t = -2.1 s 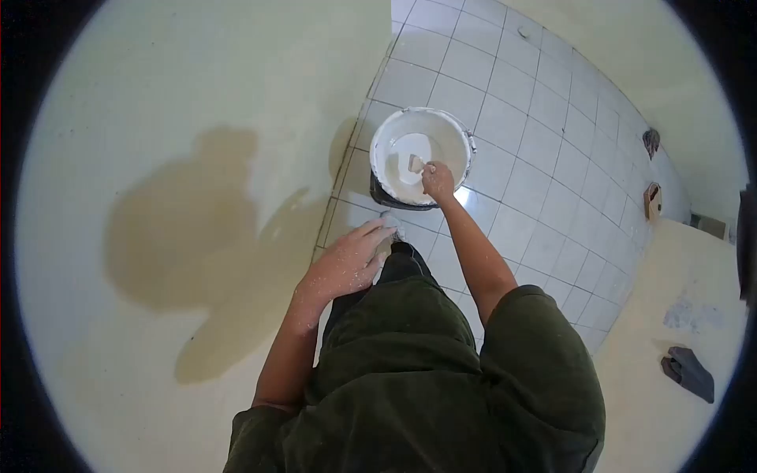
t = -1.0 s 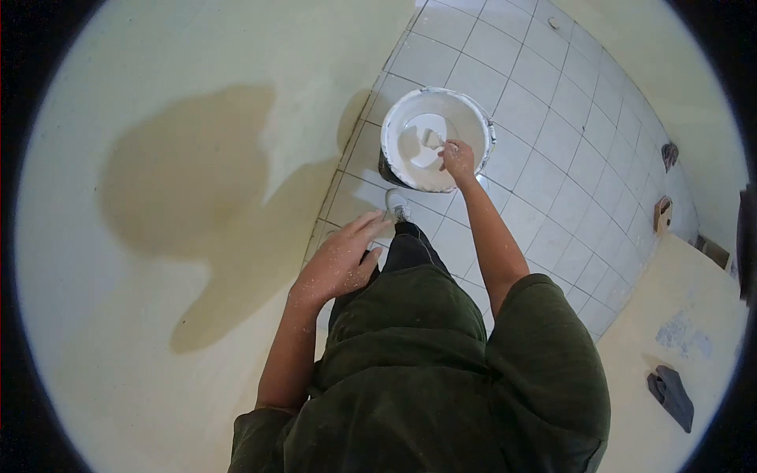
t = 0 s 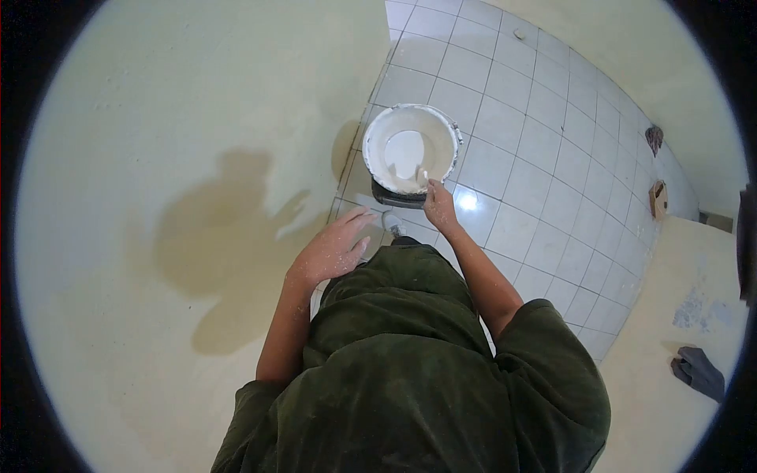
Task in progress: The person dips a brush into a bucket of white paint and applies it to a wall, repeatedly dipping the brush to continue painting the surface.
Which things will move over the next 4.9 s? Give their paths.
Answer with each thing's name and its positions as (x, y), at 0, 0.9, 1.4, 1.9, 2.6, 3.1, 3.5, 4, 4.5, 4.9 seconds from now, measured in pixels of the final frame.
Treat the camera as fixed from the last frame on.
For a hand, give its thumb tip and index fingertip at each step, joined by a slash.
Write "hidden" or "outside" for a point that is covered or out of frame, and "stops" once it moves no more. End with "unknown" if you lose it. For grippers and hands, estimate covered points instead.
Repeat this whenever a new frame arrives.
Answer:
white paintbrush: (423, 179) (427, 182) (424, 174) (415, 147) (290, 158) (167, 230) hidden hidden hidden hidden
left hand: (363, 243)/(373, 216) (372, 247)/(384, 219) (369, 243)/(378, 214) (296, 213)/(299, 174) (246, 283)/(240, 248) (209, 373)/(185, 360) (176, 407)/(158, 418) (167, 412)/(153, 424) (166, 452)/outside (115, 419)/(97, 442)
right hand: (429, 186)/(429, 178) (430, 190)/(429, 185) (435, 183)/(429, 187) (419, 172)/(413, 168) (318, 202)/(317, 186) (214, 251)/(205, 236) (114, 436)/(101, 444) unknown

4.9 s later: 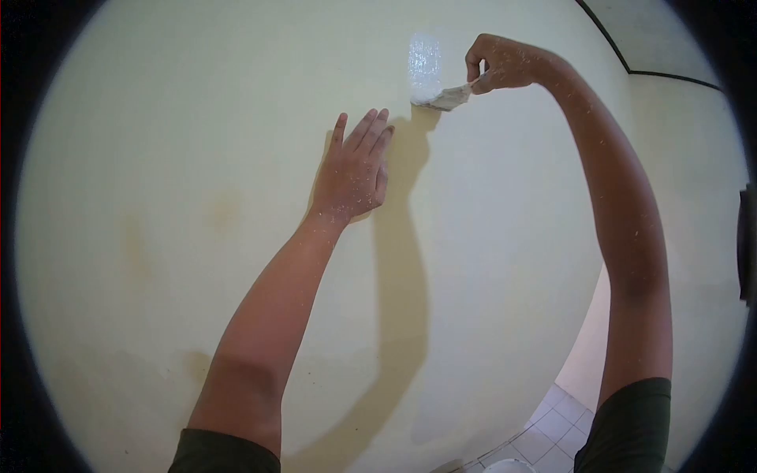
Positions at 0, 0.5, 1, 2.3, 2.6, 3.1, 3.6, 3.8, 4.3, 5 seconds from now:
white paintbrush: (453, 96) (452, 121) (450, 146) (456, 111) (453, 28) (460, 96) (452, 59) (469, 10) (446, 191) (442, 52)
left hand: (377, 163)/(389, 130) (374, 147)/(377, 116) (373, 151)/(376, 121) (375, 140)/(379, 108) (376, 139)/(380, 108) (377, 137)/(381, 108) (377, 136)/(380, 106) (377, 138)/(380, 108) (378, 136)/(382, 105) (377, 138)/(386, 110)
right hand: (481, 89)/(484, 84) (458, 6)/(458, 9) (471, 131)/(473, 127) (472, 95)/(475, 88) (471, 23)/(476, 21) (485, 93)/(489, 85) (466, 44)/(472, 37) (464, 7)/(465, 11) (470, 176)/(472, 168) (467, 52)/(470, 52)

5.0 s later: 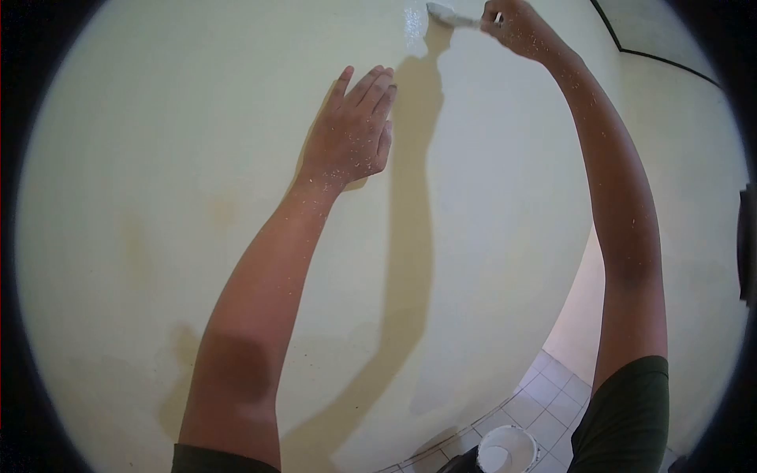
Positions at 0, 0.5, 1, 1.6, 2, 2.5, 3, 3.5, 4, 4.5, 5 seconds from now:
white paintbrush: (459, 20) (487, 176) (474, 43) (468, 34) (475, 169) (484, 1) (483, 142) (489, 121) (477, 4) (466, 214) (475, 82)
left hand: (380, 121)/(392, 86) (397, 117)/(405, 84) (391, 118)/(404, 82) stops
right hand: (489, 23)/(493, 24) (514, 171)/(518, 167) (493, 29)/(499, 22) (494, 37)/(500, 34) (502, 158)/(503, 149) (510, 5)/(515, 8) (509, 149)/(522, 146) (514, 112)/(521, 103) (504, 6)/(512, 9) (493, 215)/(503, 208) (495, 73)/(502, 63)

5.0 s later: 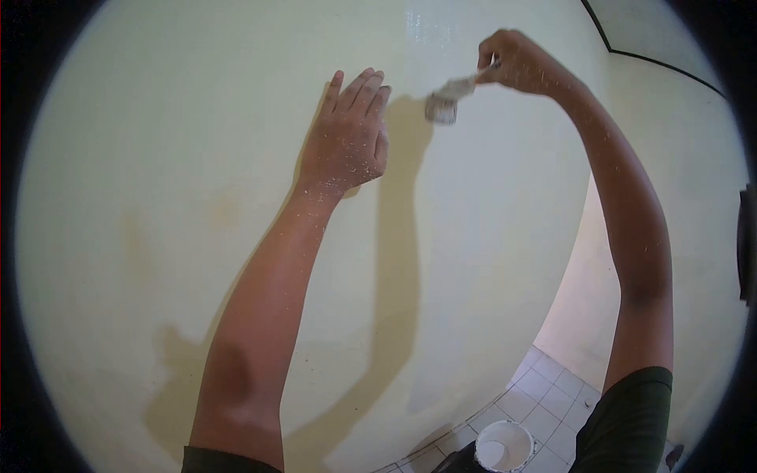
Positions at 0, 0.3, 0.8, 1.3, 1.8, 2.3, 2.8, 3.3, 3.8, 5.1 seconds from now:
white paintbrush: (459, 88) outside (449, 82) (451, 102) (429, 4) (471, 241) (471, 14) (471, 48) (474, 154) outside
left hand: (373, 124)/(384, 87) (373, 123)/(381, 88) (372, 124)/(383, 87) (372, 123)/(383, 87) (372, 122)/(385, 85) (377, 120)/(386, 85) (377, 120)/(385, 86) (381, 121)/(389, 88) (379, 118)/(390, 86) (371, 109)/(382, 69)
right hand: (480, 77)/(487, 67) outside (476, 79)/(490, 75) (474, 90)/(483, 77) (452, 0)/(464, 1) (479, 216)/(482, 201) (494, 11)/(504, 13) (496, 52)/(504, 53) (500, 154)/(508, 142) outside

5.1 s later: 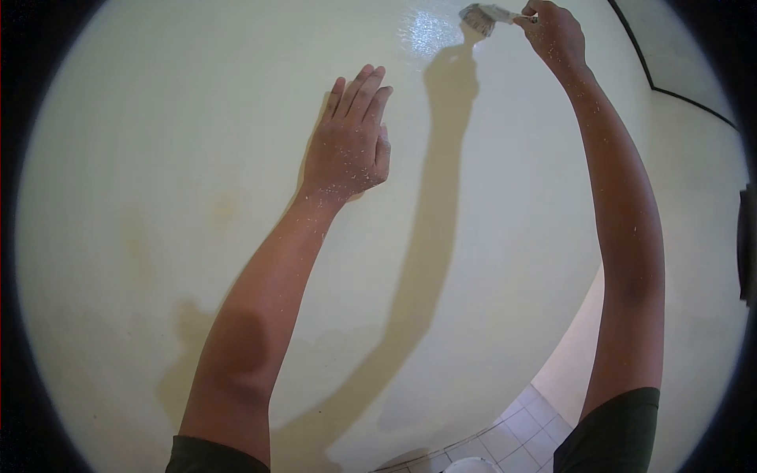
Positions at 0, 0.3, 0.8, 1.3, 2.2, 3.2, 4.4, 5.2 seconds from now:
white paintbrush: (497, 14) (526, 10) (520, 84) (528, 169) (519, 47) (523, 173) (529, 108) (517, 138)
left hand: (374, 127)/(388, 88) (377, 125)/(394, 89) (380, 124)/(400, 89) (381, 120)/(397, 83) (382, 120)/(399, 84) (399, 121)/(425, 86) (397, 276)/(403, 233) (393, 236)/(402, 195)
right hand: (523, 14)/(528, 15) (533, 7)/(533, 11) (537, 92)/(548, 90) (554, 153)/(560, 146) (542, 56)/(545, 60) (548, 181)/(555, 176) (555, 116)/(572, 118) (545, 131)/(563, 127)

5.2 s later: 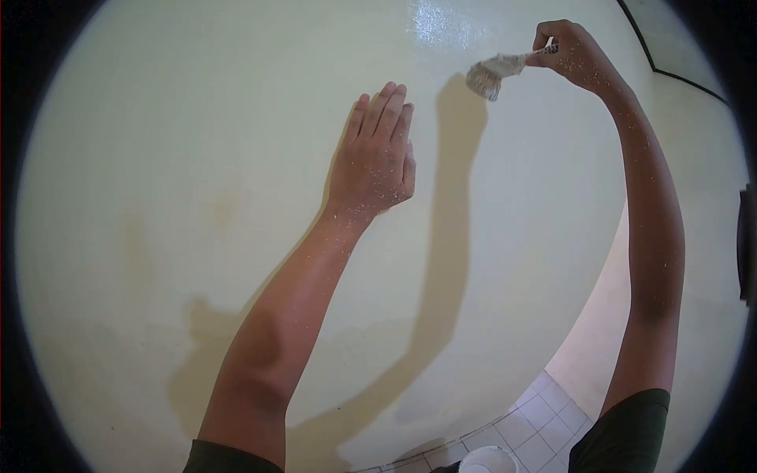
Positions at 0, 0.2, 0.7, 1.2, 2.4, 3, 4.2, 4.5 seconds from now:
white paintbrush: (507, 65) (518, 22) (514, 69) (511, 189) (483, 208) hidden (492, 29) hidden
right hand: (531, 56)/(547, 52) (541, 30)/(558, 33) (532, 75)/(555, 76) (538, 186)/(553, 173) (514, 204)/(528, 189) outside (519, 16)/(538, 22) outside

